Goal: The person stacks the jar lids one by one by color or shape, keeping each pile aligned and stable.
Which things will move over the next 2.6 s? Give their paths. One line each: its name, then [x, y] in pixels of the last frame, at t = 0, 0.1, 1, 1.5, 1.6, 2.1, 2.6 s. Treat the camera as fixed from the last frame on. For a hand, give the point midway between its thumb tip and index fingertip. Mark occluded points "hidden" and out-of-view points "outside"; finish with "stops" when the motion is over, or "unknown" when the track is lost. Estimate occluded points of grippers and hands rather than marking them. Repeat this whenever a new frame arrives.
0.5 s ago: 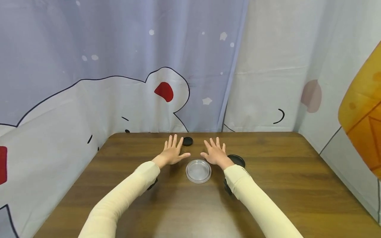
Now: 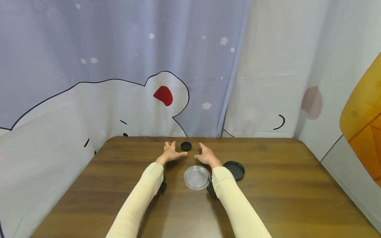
small black jar lid: [186, 146] [186, 146] [187, 149] [186, 149] [186, 148] [194, 143] [217, 144]
left hand: [179, 146] [180, 146] [183, 149] [181, 148] [181, 147] [188, 144] [210, 145]
right hand: [195, 148] [194, 149] [188, 150] [188, 151] [189, 149] [196, 143] [219, 145]

